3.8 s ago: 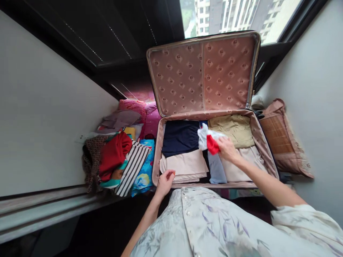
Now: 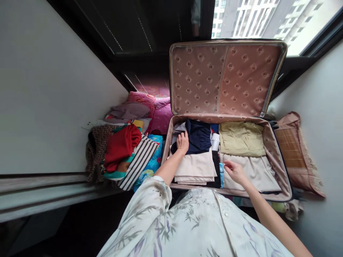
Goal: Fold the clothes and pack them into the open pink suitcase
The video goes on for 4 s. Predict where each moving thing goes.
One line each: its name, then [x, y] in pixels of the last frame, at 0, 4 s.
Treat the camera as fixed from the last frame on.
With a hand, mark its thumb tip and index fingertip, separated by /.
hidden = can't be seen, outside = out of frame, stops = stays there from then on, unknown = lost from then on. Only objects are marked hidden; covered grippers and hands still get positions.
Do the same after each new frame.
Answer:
folded khaki shorts: [241, 138] [189, 162]
left hand: [184, 137]/[185, 133] [191, 141]/[188, 148]
right hand: [225, 167]/[222, 164] [190, 180]/[186, 176]

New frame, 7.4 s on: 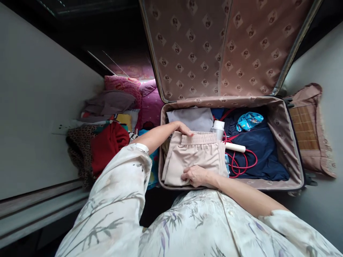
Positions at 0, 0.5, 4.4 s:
folded khaki shorts: [190, 178] [208, 174] hidden
pale pink elastic-waist shorts: [195, 157] [202, 190] hidden
left hand: [192, 143]/[192, 144] [193, 168]/[194, 165] unknown
right hand: [191, 182]/[185, 181] [217, 197]/[209, 199] [172, 118]/[174, 116]

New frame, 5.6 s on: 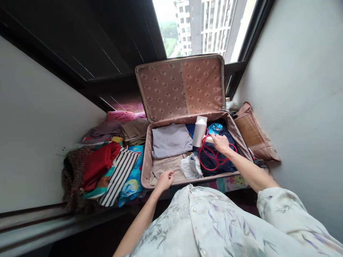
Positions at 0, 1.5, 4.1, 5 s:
white hair dryer with red cord: [201, 134] [239, 126] [244, 128] [244, 128]
small white and pale blue garment: [191, 166] [192, 166] [243, 139] [243, 139]
left hand: [173, 177]/[174, 174] [181, 170]/[183, 166] [169, 157]/[171, 146] [163, 144]/[166, 141]
right hand: [215, 141]/[213, 137] [248, 130]/[247, 131] [241, 144]/[241, 139] [182, 143]/[183, 145]

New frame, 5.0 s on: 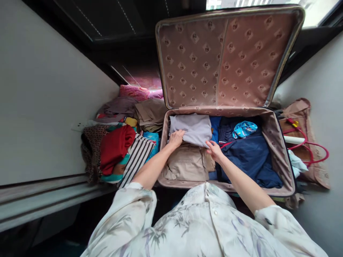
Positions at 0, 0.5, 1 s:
folded lavender-grey garment: [191, 130] [187, 140] [241, 154]
left hand: [181, 137]/[184, 133] [187, 162]/[195, 155] [262, 179]/[263, 168]
right hand: [204, 141]/[203, 141] [197, 145]/[198, 136] [251, 148]/[245, 138]

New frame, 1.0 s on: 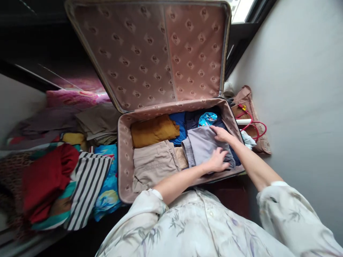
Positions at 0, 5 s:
right hand: [216, 138]/[210, 130] [223, 151]/[223, 144]

